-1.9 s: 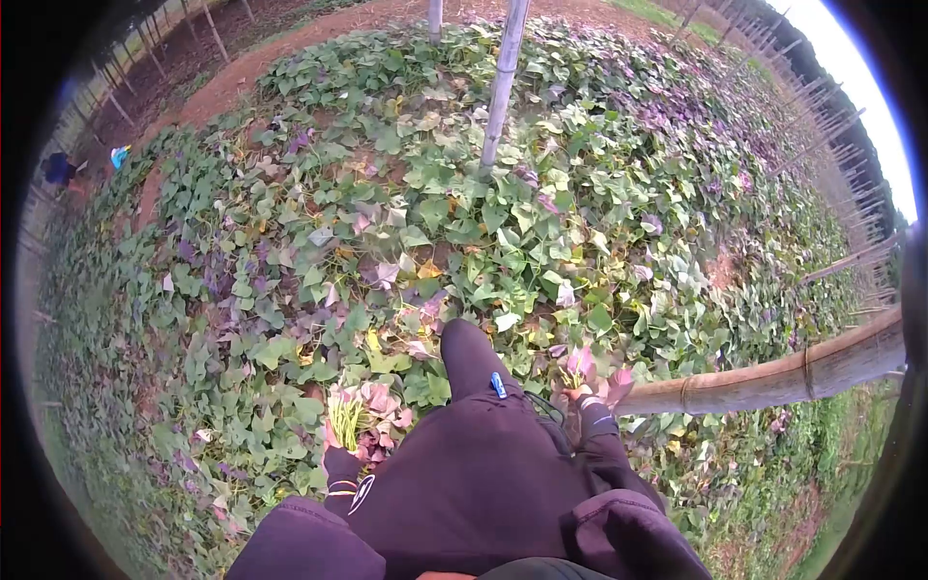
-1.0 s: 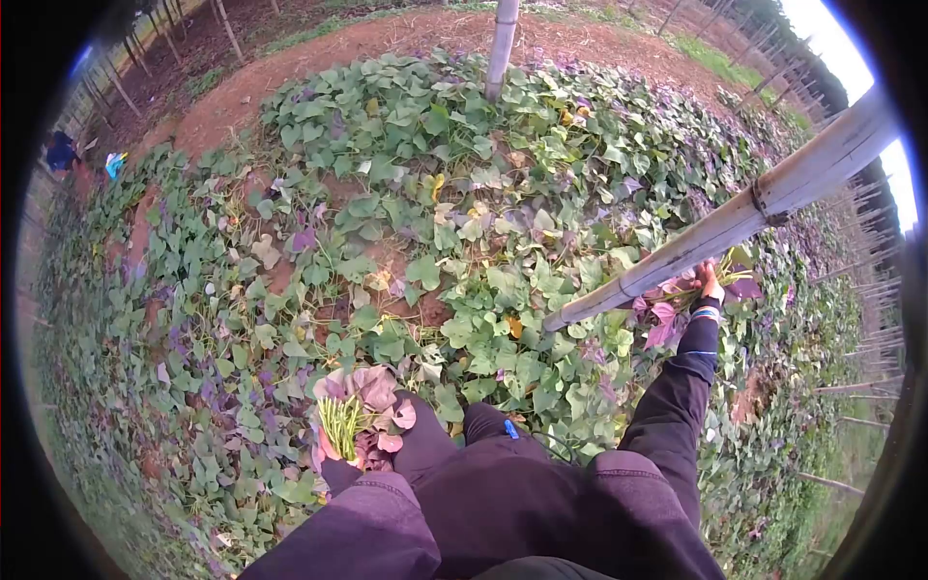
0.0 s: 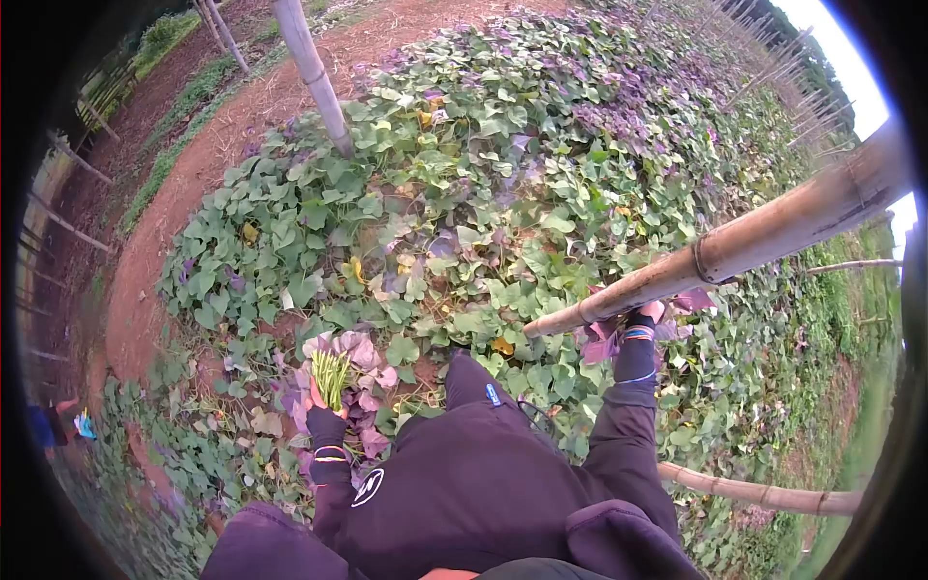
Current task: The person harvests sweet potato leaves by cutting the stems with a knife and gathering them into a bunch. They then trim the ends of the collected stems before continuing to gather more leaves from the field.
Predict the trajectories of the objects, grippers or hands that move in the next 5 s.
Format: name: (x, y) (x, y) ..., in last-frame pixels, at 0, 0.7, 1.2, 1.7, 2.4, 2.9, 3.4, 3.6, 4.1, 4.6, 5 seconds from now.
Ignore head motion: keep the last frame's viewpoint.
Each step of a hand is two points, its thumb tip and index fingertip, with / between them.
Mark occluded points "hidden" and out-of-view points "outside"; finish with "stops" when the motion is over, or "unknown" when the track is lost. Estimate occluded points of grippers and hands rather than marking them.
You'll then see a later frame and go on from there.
bunch of purple sweet potato shoots: hidden (388, 201) (427, 112) (532, 95) (442, 119) stops
bunch of purple sweet potato shoots: (638, 312) (652, 343) (564, 433) (555, 277) (492, 197) (601, 131) (556, 112) (583, 106) (598, 34) (598, 47) (602, 86)
right hand: (645, 281)/(642, 282) (650, 362)/(642, 365) (569, 402)/(556, 407) (539, 270)/(534, 274) (481, 192)/(473, 196) (581, 132)/(583, 137) (526, 103)/(526, 106) (543, 96)/(543, 99) (548, 29)/(551, 20) (543, 44)/(547, 51) (591, 80)/(590, 81)

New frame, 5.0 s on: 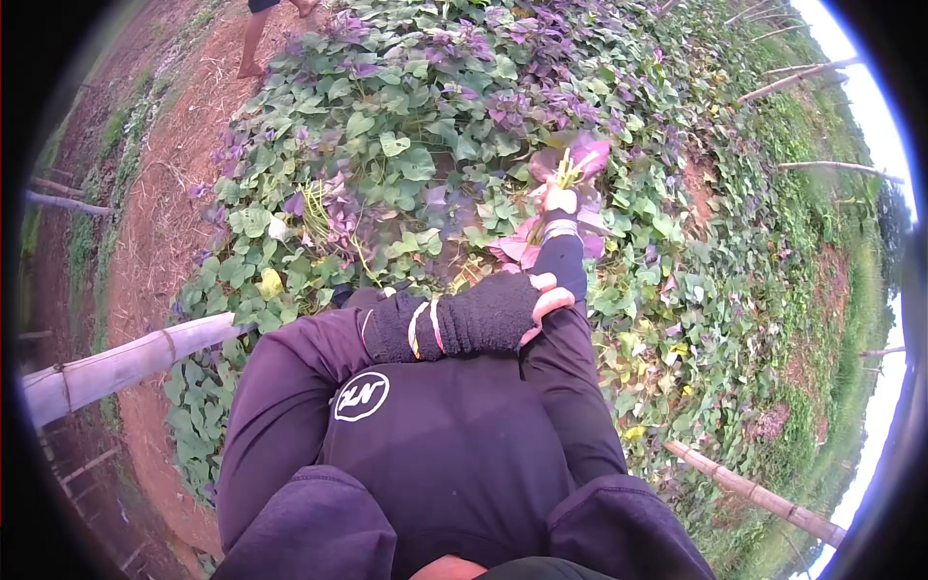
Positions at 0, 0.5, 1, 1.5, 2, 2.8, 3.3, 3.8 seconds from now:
bunch of purple sweet potato shoots: (563, 188) (575, 349) (641, 353) (581, 382) (645, 245) (539, 184) (537, 172) (551, 188)
knife with black and yellow handle: hidden hidden (479, 262) (440, 131) (501, 96) (553, 139) (543, 139) (493, 107)
left hand: (545, 319)/(560, 301) (401, 301)/(394, 291) (453, 287)/(445, 259) (435, 148)/(436, 132) (500, 104)/(500, 100) (543, 139)/(548, 131) (532, 138)/(537, 132) (492, 111)/(492, 108)
right hand: (542, 180)/(538, 177) (595, 334)/(590, 331) (631, 337)/(625, 337) (566, 380)/(558, 380) (678, 236)/(672, 238) (547, 177)/(539, 178) (537, 168)/(532, 169) (544, 187)/(542, 189)

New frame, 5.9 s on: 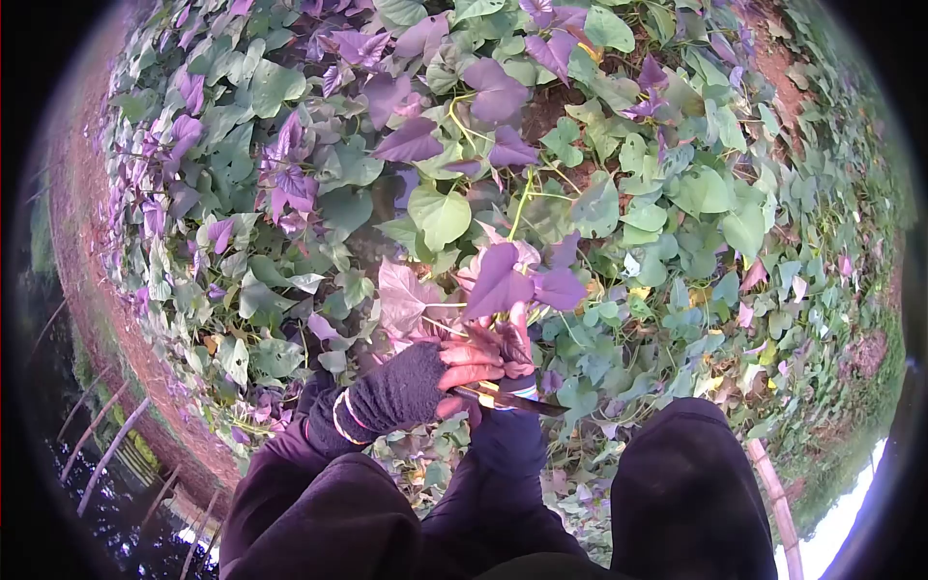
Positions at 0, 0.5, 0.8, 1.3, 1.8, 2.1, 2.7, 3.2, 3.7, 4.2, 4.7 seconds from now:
bunch of purple sweet potato shoots: (478, 302) (469, 344) (452, 335) (456, 316) (474, 299) (498, 294) (510, 288) (498, 313) (458, 324) (427, 301) (471, 300)
knife with black and yellow handle: (493, 394) (477, 185) (432, 219) (406, 304) (431, 98) (482, 211) (469, 133) (390, 126) (307, 187) (366, 218) (421, 272)
left hand: (463, 387)/(501, 364) (456, 188)/(451, 180) (438, 234)/(424, 213) (395, 309)/(409, 277) (421, 110)/(421, 83) (465, 214)/(466, 184) (445, 148)/(447, 130) (401, 149)/(393, 142) (344, 194)/(331, 176) (380, 229)/(376, 210) (402, 281)/(424, 235)
right hand: (509, 317)/(470, 314) (487, 329)/(476, 326) (447, 344)/(435, 350) (455, 313)/(452, 299) (491, 308)/(483, 280) (521, 271)/(514, 261) (527, 273)/(521, 255) (513, 322)/(498, 300) (470, 309)/(467, 301) (430, 303)/(426, 289) (493, 274)/(475, 266)

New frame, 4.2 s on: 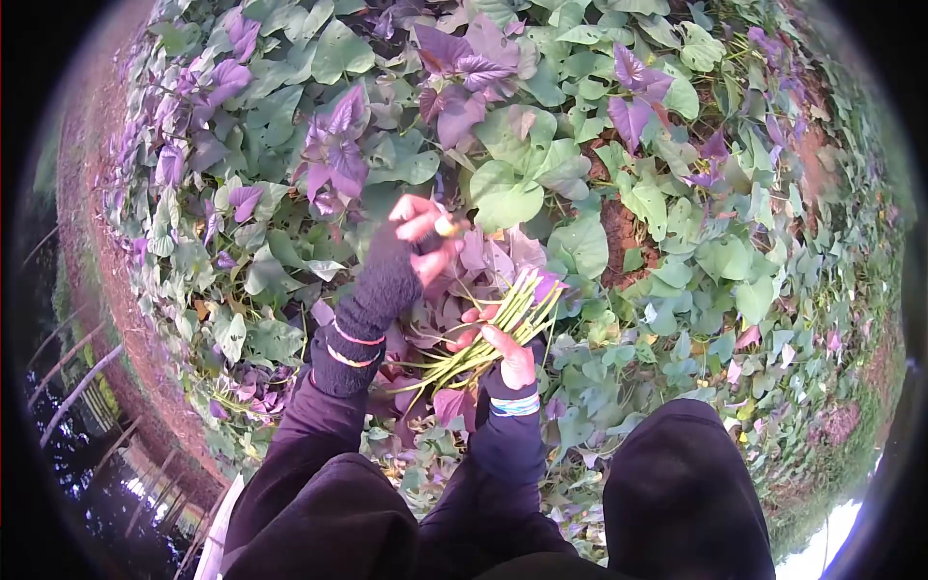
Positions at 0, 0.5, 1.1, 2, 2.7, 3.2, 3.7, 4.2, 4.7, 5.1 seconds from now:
bunch of purple sweet potato shoots: (486, 326) (521, 330) (531, 329) (491, 302) (435, 327) (373, 403) (381, 439) (371, 463) (364, 474) (296, 394)
knife with black and yellow handle: (441, 229) (503, 304) (520, 158) (467, 343) (223, 233) (275, 385) (295, 364) (302, 369) (286, 385) (185, 320)
left hand: (453, 245)/(454, 224) (476, 306)/(517, 268) (499, 149)/(496, 148) (454, 351)/(481, 311) (262, 241)/(265, 192) (280, 402)/(279, 380) (284, 374)/(291, 365) (297, 384)/(298, 381) (283, 408)/(283, 401) (203, 339)/(194, 309)
right hand: (490, 330)/(485, 314) (548, 310)/(529, 297) (547, 338)/(541, 303) (490, 319)/(491, 294) (437, 335)/(436, 322) (359, 419)/(362, 409) (367, 475)/(367, 456) (361, 498)/(359, 480) (354, 508)/(351, 493) (280, 405)/(290, 387)

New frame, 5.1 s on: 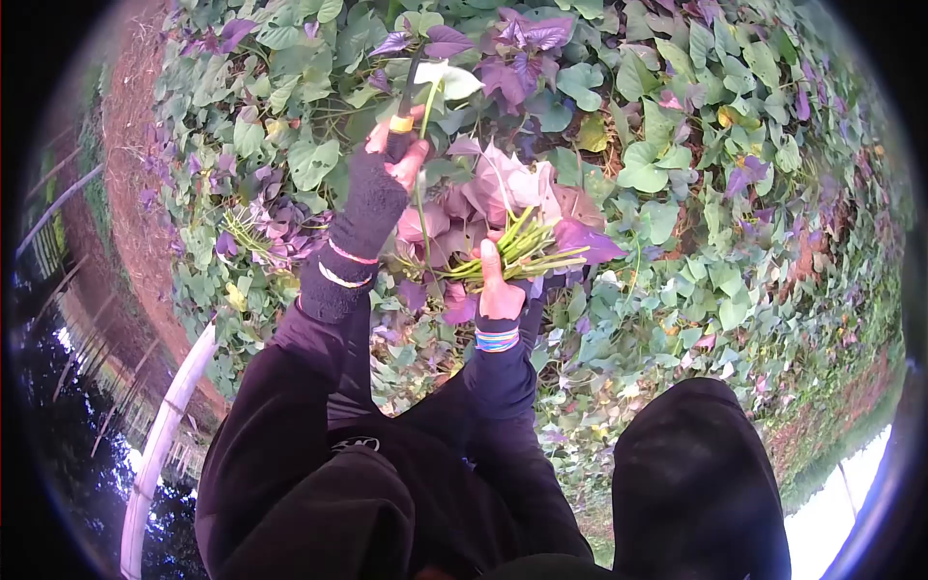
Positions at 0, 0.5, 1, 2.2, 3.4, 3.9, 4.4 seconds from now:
bunch of purple sweet potato shoots: (505, 244) (465, 266) (527, 250) (472, 209) (460, 232) (492, 275) (557, 264)
knife with black and yellow handle: (402, 122) (505, 162) (480, 79) (355, 42) (355, 156) (441, 175) (486, 114)
left hand: (427, 153)/(424, 117) (503, 200)/(504, 190) (477, 87)/(482, 73) (347, 56)/(354, 44) (332, 166)/(342, 154) (445, 195)/(444, 191) (505, 157)/(505, 130)
right hand: (481, 249)/(491, 235) (480, 260)/(480, 236) (527, 243)/(531, 234) (444, 223)/(447, 220) (444, 259)/(445, 243) (484, 297)/(471, 283) (531, 269)/(540, 258)

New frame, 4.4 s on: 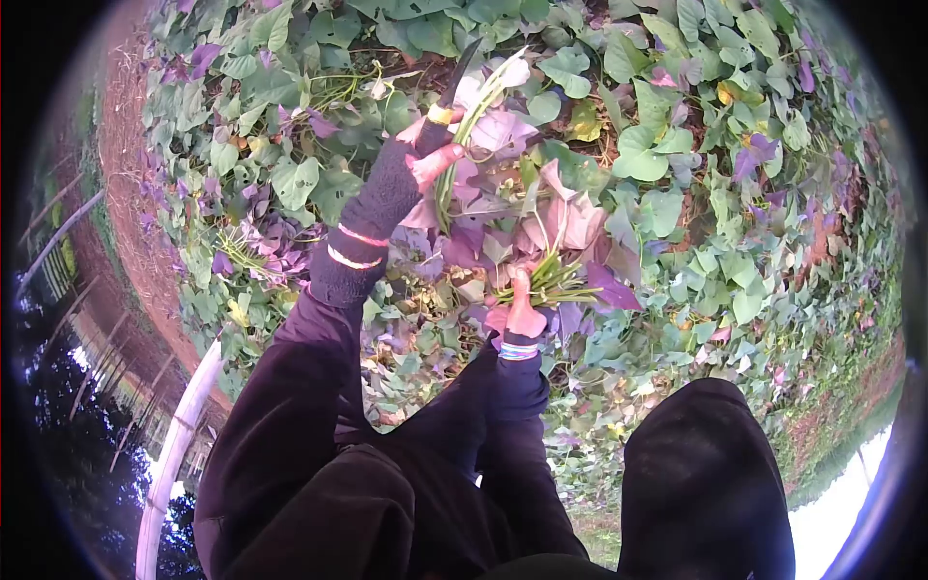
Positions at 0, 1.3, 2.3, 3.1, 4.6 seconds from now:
bunch of purple sweet potato shoots: (544, 268) (563, 265) (523, 284) (507, 240) (305, 115)
knife with black and yellow handle: (441, 112) (542, 117) (527, 178) (444, 130) (241, 68)
left hand: (465, 158)/(465, 127) (549, 138)/(534, 119) (503, 183)/(509, 174) (433, 158)/(447, 121) (236, 86)/(236, 67)
right hand: (515, 276)/(525, 263) (596, 284)/(597, 261) (536, 291)/(534, 266) (507, 241)/(514, 228) (289, 123)/(288, 119)

